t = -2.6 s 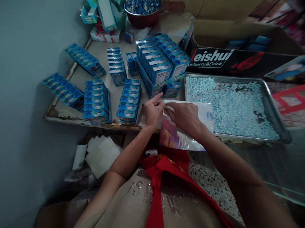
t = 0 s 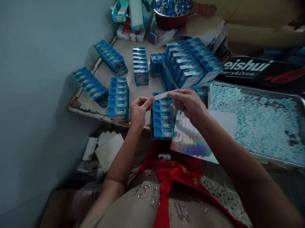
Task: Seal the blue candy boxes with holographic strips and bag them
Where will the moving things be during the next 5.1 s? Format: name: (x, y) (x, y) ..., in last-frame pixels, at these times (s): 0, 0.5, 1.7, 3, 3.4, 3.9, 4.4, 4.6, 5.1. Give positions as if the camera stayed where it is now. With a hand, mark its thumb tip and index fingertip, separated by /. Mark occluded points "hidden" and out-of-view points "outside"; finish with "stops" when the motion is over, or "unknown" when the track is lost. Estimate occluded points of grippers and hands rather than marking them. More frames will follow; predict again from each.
holographic sticker sheet: (205, 134) (205, 134) (205, 134) (205, 134) (203, 133) (224, 131) (228, 132) (225, 130) (224, 138)
holographic strip: hidden (166, 108) (164, 100) (160, 100) stops
left hand: (154, 94)/(150, 101) (152, 91)/(148, 96) (164, 103)/(159, 105) (153, 105)/(147, 108) (201, 118)/(200, 115) (210, 102)/(206, 106) (206, 102)/(206, 108) (201, 102)/(200, 110) (201, 104)/(201, 108)
right hand: (167, 94)/(169, 97) (164, 93)/(164, 97) (161, 75)/(168, 81) (168, 102)/(168, 97) (202, 112)/(201, 108) (223, 104)/(219, 102) (207, 117)/(203, 105) (212, 119)/(203, 114) (228, 111)/(229, 115)

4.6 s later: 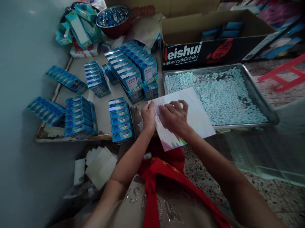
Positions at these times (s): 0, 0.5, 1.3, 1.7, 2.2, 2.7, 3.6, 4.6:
holographic sticker sheet: (182, 118) (177, 126) stops
holographic strip: hidden (157, 111) (109, 115) (113, 119) (118, 117) stops
holographic strip: hidden (166, 124) (120, 123) (123, 125) (118, 120) (104, 123) (104, 124) (113, 124)
left hand: (153, 100)/(155, 107) (141, 105)/(149, 106) (106, 115)/(104, 121) (108, 119)/(108, 125) (108, 122)/(108, 123) (100, 122)/(106, 127) (107, 123)/(105, 131) (113, 125)/(111, 130)
right hand: (164, 112)/(159, 110) (158, 106)/(162, 108) (116, 114)/(121, 116) (119, 116)/(125, 117) (110, 106)/(122, 109) (104, 115)/(117, 111) (113, 122)/(119, 113) (120, 122)/(128, 114)

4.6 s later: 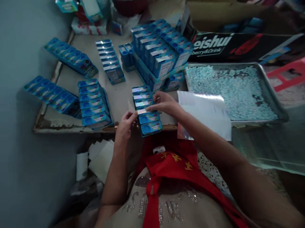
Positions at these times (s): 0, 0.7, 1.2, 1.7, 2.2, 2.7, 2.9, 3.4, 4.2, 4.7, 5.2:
holographic strip: hidden hidden hidden (199, 100) (207, 88) (175, 101) (149, 114) (144, 122) (149, 119) stops
holographic strip: hidden hidden hidden hidden (223, 107) (195, 118) (184, 123) (163, 134) (168, 125) (156, 131) (148, 131)
left hand: (141, 112)/(134, 119) (193, 96)/(190, 90) (190, 90)/(190, 91) (187, 88)/(187, 91) (211, 78)/(192, 92) (170, 101)/(164, 110) (147, 114)/(142, 122) (140, 123)/(137, 130) (155, 132)/(147, 128) (155, 135)/(149, 140) (145, 132)/(138, 138)
right hand: (146, 111)/(155, 102) (203, 93)/(201, 88) (198, 94)/(192, 89) (207, 97)/(202, 103) (217, 86)/(216, 94) (181, 100)/(186, 107) (156, 111)/(163, 115) (152, 118)/(157, 121) (150, 99)/(165, 109) (156, 126)/(162, 115) (154, 127)/(156, 124)

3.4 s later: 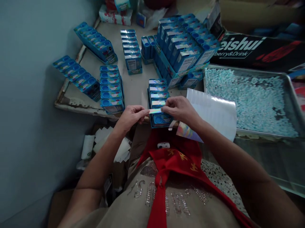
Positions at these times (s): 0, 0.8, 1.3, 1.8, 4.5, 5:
holographic strip: (172, 125) (180, 116) (168, 119) (158, 119) hidden hidden
left hand: (152, 110)/(147, 117) (167, 120)/(159, 116) (168, 123)/(160, 128) (156, 120)/(148, 125) unknown
right hand: (163, 109)/(169, 113) (168, 88)/(180, 100) (171, 113)/(177, 105) (165, 117)/(168, 114) (165, 76)/(163, 75) (205, 94)/(201, 99)

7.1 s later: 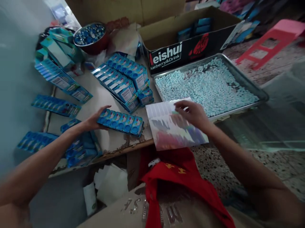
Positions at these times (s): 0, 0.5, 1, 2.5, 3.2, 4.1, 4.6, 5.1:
holographic sticker sheet: (175, 124) (177, 125) (173, 123) (180, 124) (178, 133) stops
tray of blue candy boxes: (120, 122) (119, 120) (119, 124) (121, 129) stops
holographic strip: hidden hidden hidden (177, 123) (103, 134) (104, 124) (109, 119) (105, 118)
holographic strip: hidden hidden hidden hidden (120, 137) hidden hidden (107, 129)
left hand: (109, 126)/(110, 105) (135, 134)/(149, 122) (127, 138)/(143, 133) (165, 113)/(166, 114) (87, 139)/(105, 135) (99, 127)/(102, 131) (104, 126)/(106, 129) (100, 136)/(108, 135)
right hand: (174, 111)/(171, 109) (181, 101)/(172, 93) (184, 101)/(175, 96) (186, 120)/(184, 122) (97, 128)/(107, 126) (102, 121)/(105, 122) (109, 115)/(110, 111) (96, 117)/(100, 115)

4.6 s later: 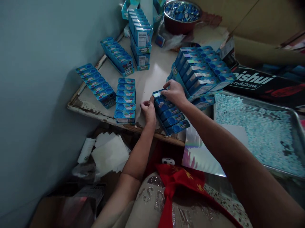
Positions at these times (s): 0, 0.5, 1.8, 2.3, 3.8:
holographic sticker sheet: (215, 151) (215, 151) (215, 151) (219, 146) (240, 154)
holographic strip: hidden (166, 102) (164, 98) (167, 96) (167, 96)
left hand: (151, 97)/(149, 101) (164, 104)/(162, 108) (154, 104)/(149, 108) (217, 124)/(218, 122) (234, 125)/(212, 125)
right hand: (163, 91)/(164, 87) (161, 84)/(165, 86) (172, 93)/(171, 86) (249, 128)/(241, 124) unknown

